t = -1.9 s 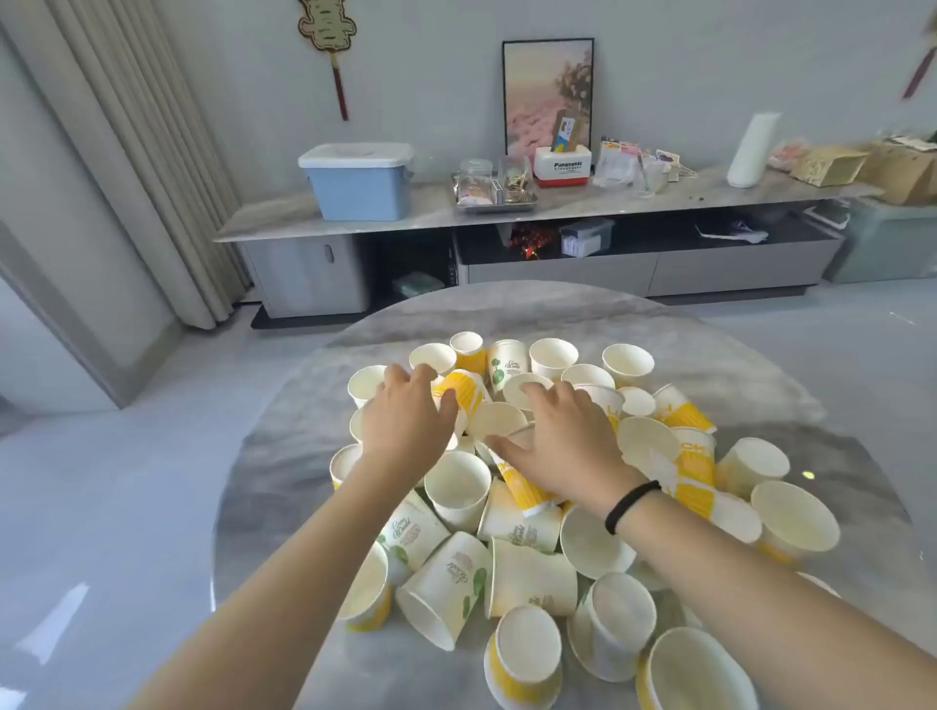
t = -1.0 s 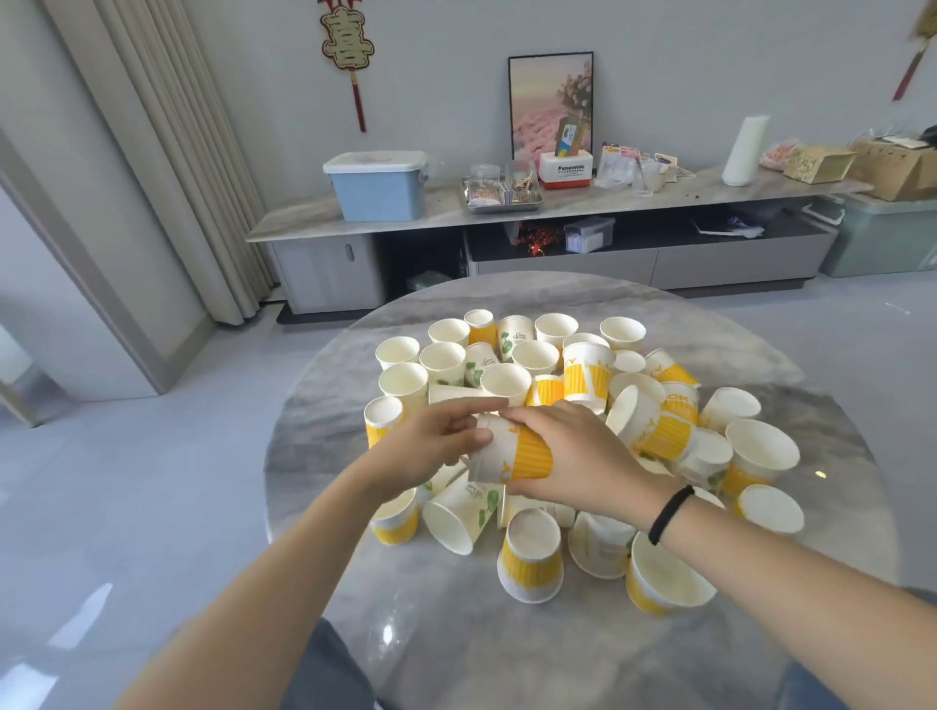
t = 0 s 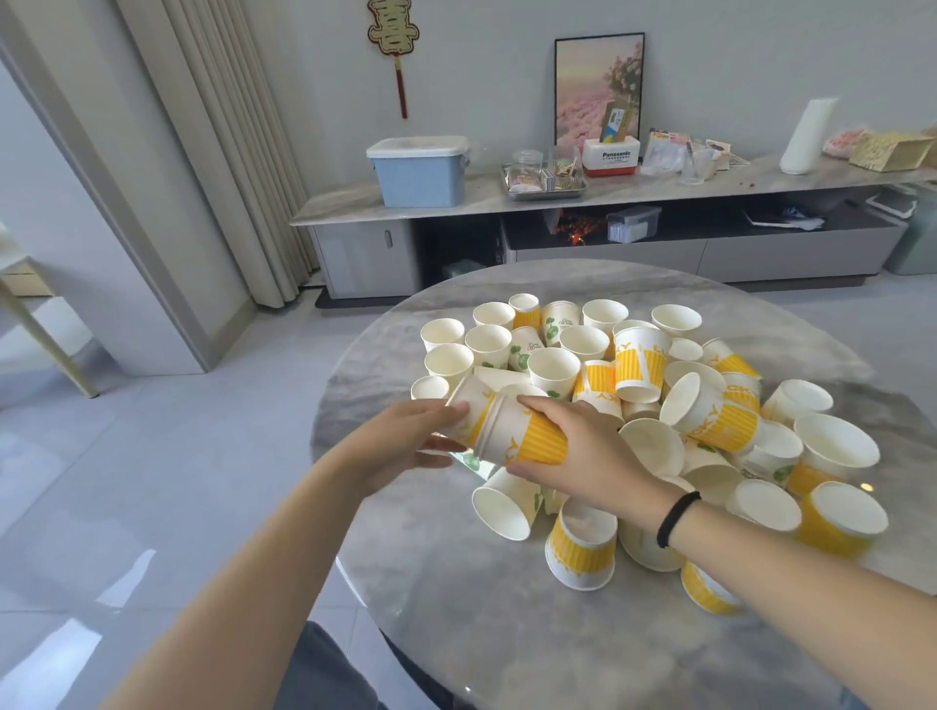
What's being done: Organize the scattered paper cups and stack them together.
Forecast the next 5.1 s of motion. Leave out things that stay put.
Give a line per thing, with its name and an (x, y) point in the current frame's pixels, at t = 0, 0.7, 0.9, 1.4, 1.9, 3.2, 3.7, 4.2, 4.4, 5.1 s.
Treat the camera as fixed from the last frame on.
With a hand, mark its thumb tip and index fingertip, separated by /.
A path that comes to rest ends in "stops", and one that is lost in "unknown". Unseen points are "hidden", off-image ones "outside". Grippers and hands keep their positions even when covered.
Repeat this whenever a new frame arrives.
yellow and white paper cup: (524, 435) (546, 418) (550, 413) (581, 418) (620, 462) (583, 537) stops
yellow and white paper cup: (429, 391) (430, 404) (417, 384) (504, 408) hidden hidden hidden hidden hidden hidden
yellow and white paper cup: (710, 586) (710, 586) (710, 586) (710, 586) (710, 586) (724, 576) (692, 438) (612, 392) (608, 373) (571, 365)
yellow and white paper cup: (710, 414) (710, 414) (710, 414) (710, 414) (710, 414) (710, 414) (702, 407) (693, 400) (711, 372) hidden
left hand: (464, 410)/(477, 425) (451, 400)/(428, 393) (441, 377)/(414, 365) (529, 415)/(529, 386) (585, 399)/(622, 439) (659, 508)/(678, 493) (724, 496)/(686, 397) (631, 424)/(611, 358) (627, 401)/(600, 351) (586, 388)/(565, 339)
right hand: (505, 462)/(514, 390) (521, 434)/(536, 372) (524, 431)/(541, 369) (561, 448)/(555, 369) (611, 502)/(605, 410) (708, 519)/(706, 519) (723, 408)/(721, 415) (689, 425)/(694, 368) (695, 382)/(725, 341) (637, 330)/(634, 314)

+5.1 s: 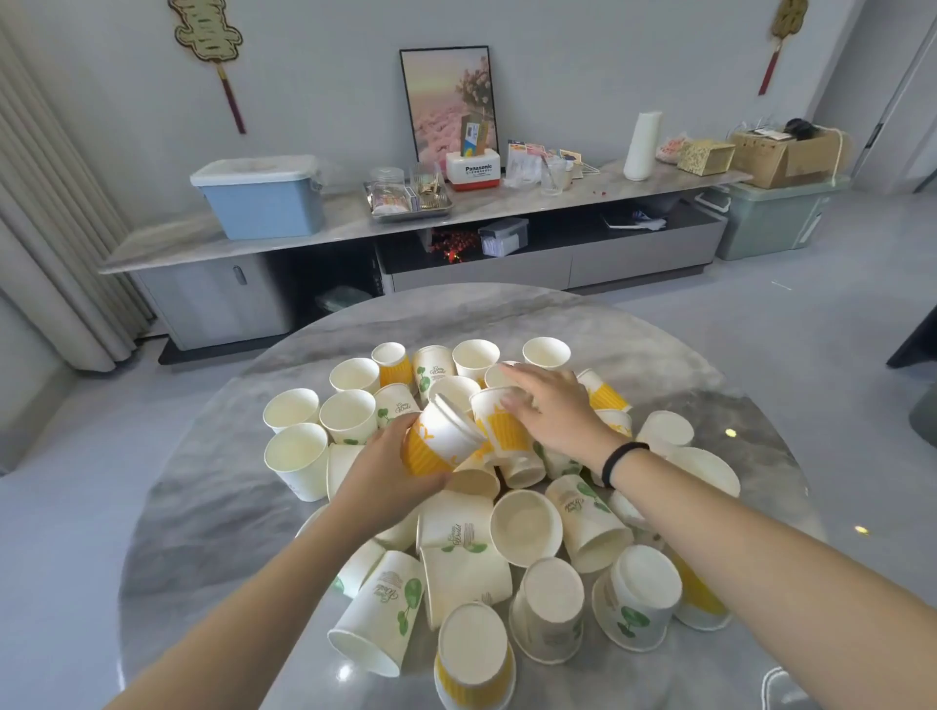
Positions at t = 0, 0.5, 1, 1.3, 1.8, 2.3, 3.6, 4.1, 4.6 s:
yellow and white paper cup: (439, 438) (387, 403) (379, 427) (381, 420) (393, 432) (460, 423) (530, 399) (549, 361) (532, 320)
yellow and white paper cup: (502, 420) (418, 345) hidden hidden hidden hidden hidden hidden hidden
yellow and white paper cup: (474, 474) (474, 474) (452, 463) (453, 456) (470, 387) (491, 400) hidden hidden hidden
yellow and white paper cup: (613, 423) (613, 423) (613, 423) (613, 423) (613, 423) (613, 423) (619, 377) (568, 330) hidden
left hand: (454, 473)/(427, 412) (407, 437)/(377, 386) (391, 461)/(366, 414) (396, 458)/(371, 413) (399, 472)/(387, 404) (475, 464)/(457, 393) (532, 434)/(519, 374) (568, 391)/(530, 344) (548, 342)/(513, 294)
right hand: (501, 392)/(499, 368) (436, 327)/(434, 339) (452, 473)/(461, 457) (474, 444)/(474, 456) (513, 368)/(510, 371) (523, 397)/(519, 402) (618, 345)/(626, 352) (589, 312)/(574, 328) (588, 384)/(594, 345)

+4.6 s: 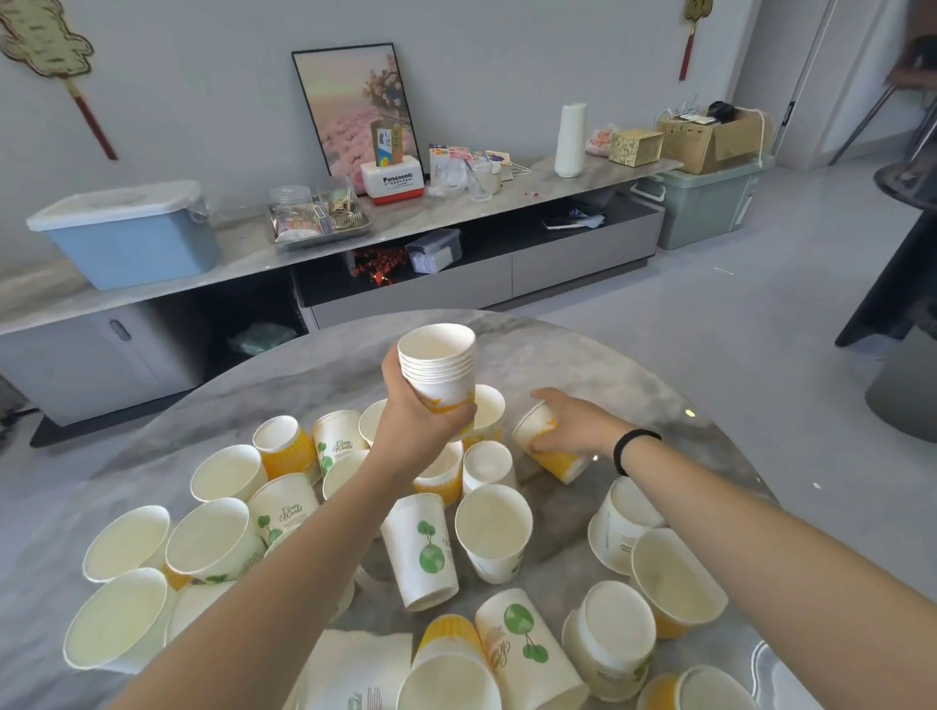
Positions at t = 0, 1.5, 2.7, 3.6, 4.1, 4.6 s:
yellow and white paper cup: (441, 386) (455, 430) stops
yellow and white paper cup: (552, 442) (464, 381) hidden hidden hidden hidden
yellow and white paper cup: (441, 471) (441, 471) (476, 347) (454, 389) hidden hidden
yellow and white paper cup: (375, 422) (395, 423) (397, 318) (426, 318) (453, 382) hidden
left hand: (469, 406)/(419, 348) (405, 417)/(401, 411) (407, 326)/(407, 335) (424, 324)/(426, 329) (461, 393)/(460, 394) (298, 432)/(282, 405)
right hand: (531, 442)/(534, 387) (465, 391)/(484, 371) (514, 324)/(527, 348) (489, 343)/(483, 370) (469, 375)/(456, 361) (432, 385)/(435, 369)

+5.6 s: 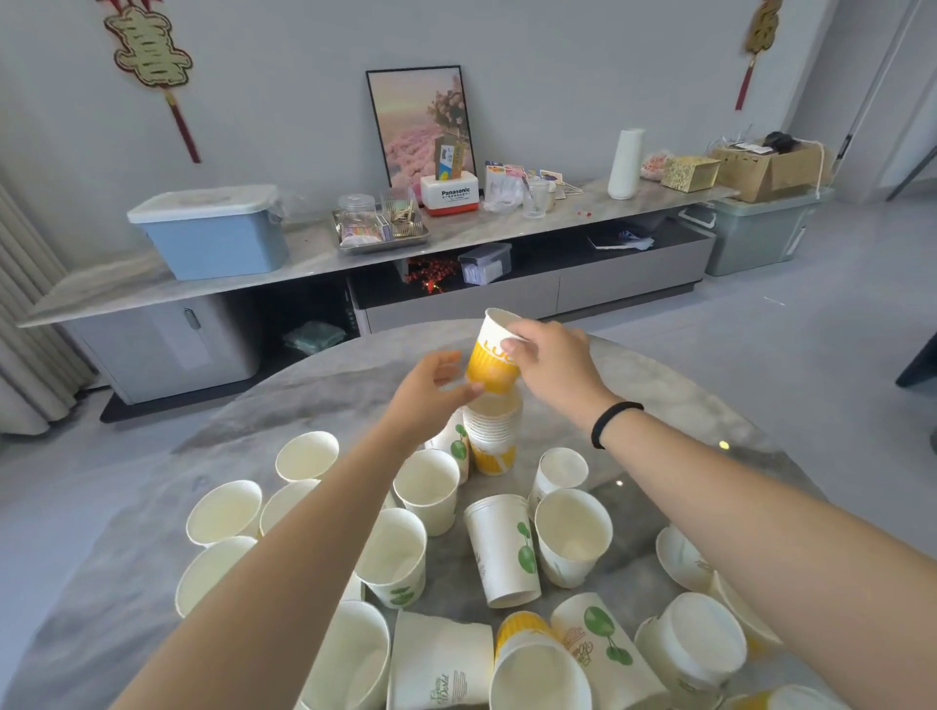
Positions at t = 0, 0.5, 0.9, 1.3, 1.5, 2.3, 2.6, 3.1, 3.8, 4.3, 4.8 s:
yellow and white paper cup: (493, 451) (498, 451) (507, 422) (463, 608) (428, 707) outside outside outside outside (74, 605) (51, 618)
yellow and white paper cup: (496, 351) (499, 397) hidden hidden hidden hidden hidden hidden hidden hidden hidden
left hand: (484, 387)/(458, 356) (509, 439)/(485, 389) (534, 406)/(513, 357) (441, 585)/(464, 573) outside/(459, 668) outside outside outside outside/(77, 650) (103, 670)/(103, 594) outside
right hand: (509, 335)/(505, 339) (510, 390)/(504, 389) (540, 355)/(519, 352) (535, 592)/(487, 532) (538, 691)/(483, 644) outside outside outside outside/(62, 635) (99, 670)/(103, 603) outside/(248, 679)

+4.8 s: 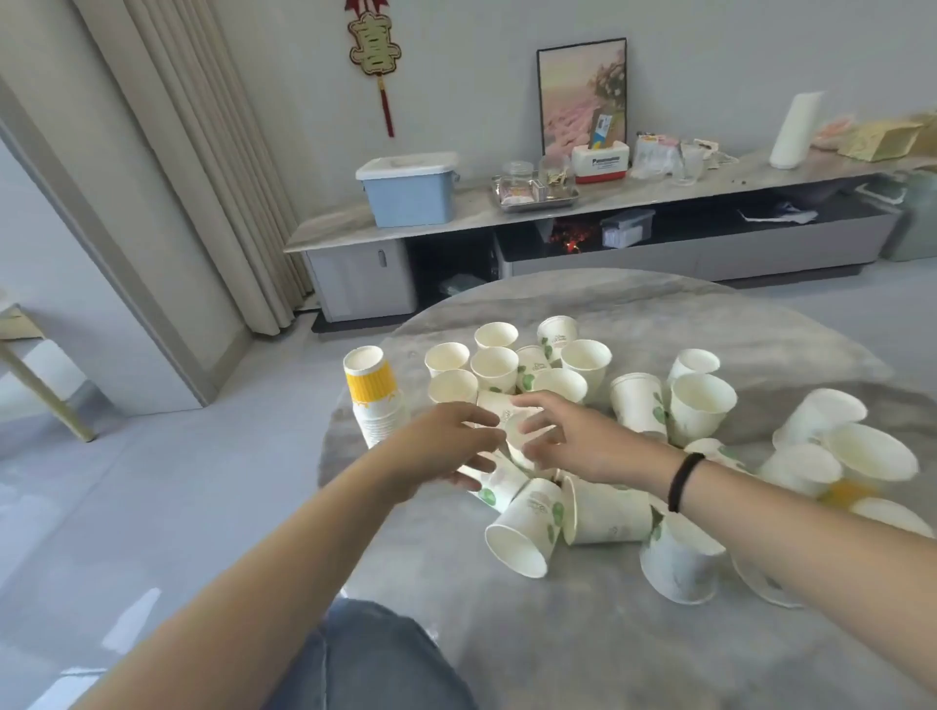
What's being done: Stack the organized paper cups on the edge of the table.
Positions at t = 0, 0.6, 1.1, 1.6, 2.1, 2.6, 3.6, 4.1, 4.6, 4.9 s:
yellow and white paper cup: (676, 472) (676, 472) (676, 472) (691, 465) (739, 411) hidden hidden hidden hidden hidden
yellow and white paper cup: hidden (880, 554) (881, 542) (817, 451) (779, 431) (865, 390) hidden hidden hidden hidden
yellow and white paper cup: (865, 463) (865, 463) (865, 463) (865, 463) (865, 463) (865, 463) (825, 390) (495, 340) (369, 336) (370, 368)
left hand: (506, 432)/(503, 420) (837, 485)/(828, 463) (689, 423)/(698, 410) (683, 422)/(683, 421) (719, 357)/(753, 389) (916, 373)/(862, 301) (832, 346)/(794, 298) (469, 300)/(460, 285) (339, 361)/(364, 368) (346, 371)/(374, 377)
right hand: (522, 452)/(507, 400) (876, 522)/(842, 470) (880, 503)/(863, 462) (862, 414)/(856, 401) (832, 412)/(802, 415) (924, 457)/(919, 424) (839, 332)/(800, 330) (492, 345)/(497, 328) (345, 337)/(373, 288) (362, 378)/(364, 331)

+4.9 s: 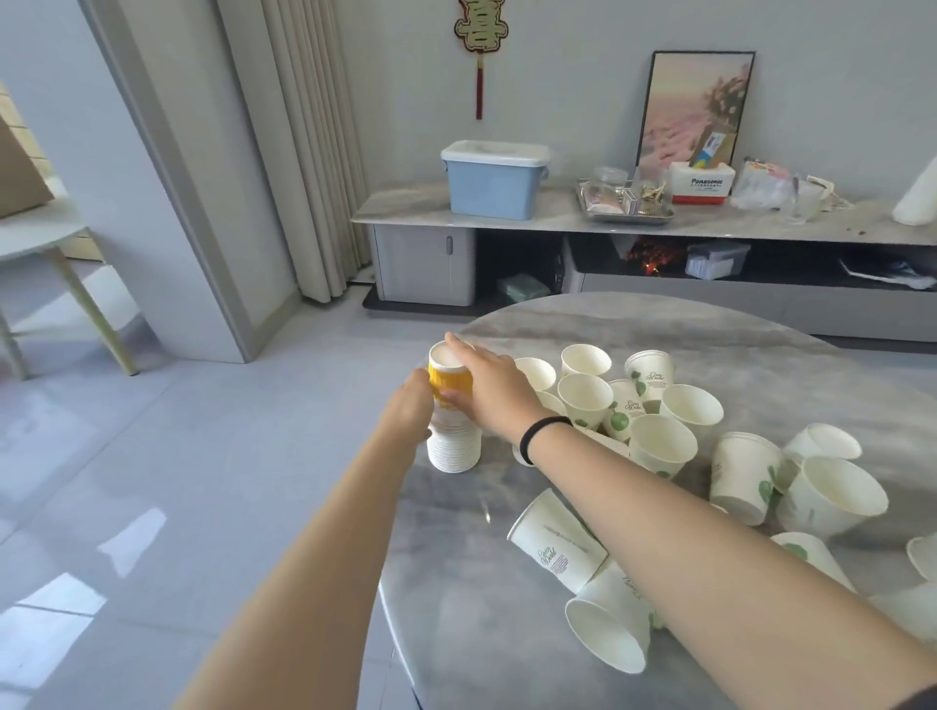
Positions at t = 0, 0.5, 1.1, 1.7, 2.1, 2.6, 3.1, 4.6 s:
white paper cup with green print: (556, 540) (556, 540) (529, 543) (554, 543) (600, 490) (635, 460) hidden hidden
white paper cup with green print: (612, 615) (612, 615) (605, 596) (589, 551) (600, 507) (628, 482) hidden hidden
white paper cup with green print: (726, 609) (726, 609) (726, 609) (726, 609) (696, 606) (771, 465) (638, 398) hidden
white paper cup with green print: hidden (532, 422) (532, 422) (532, 422) (532, 422) (532, 422) (532, 422) (606, 446)
left hand: (425, 375)/(453, 388) (508, 470)/(501, 479) (528, 522)/(507, 479) (584, 537)/(555, 492) (593, 451)/(584, 430) (639, 468)/(654, 460) (563, 459)/(577, 438) (644, 443)/(602, 411)
right hand: (440, 386)/(448, 332) (550, 491)/(547, 469) (598, 651)/(593, 548) (573, 601)/(591, 496) (663, 641)/(661, 535) (732, 456)/(789, 402) (635, 436)/(666, 383) (629, 462)/(639, 407)

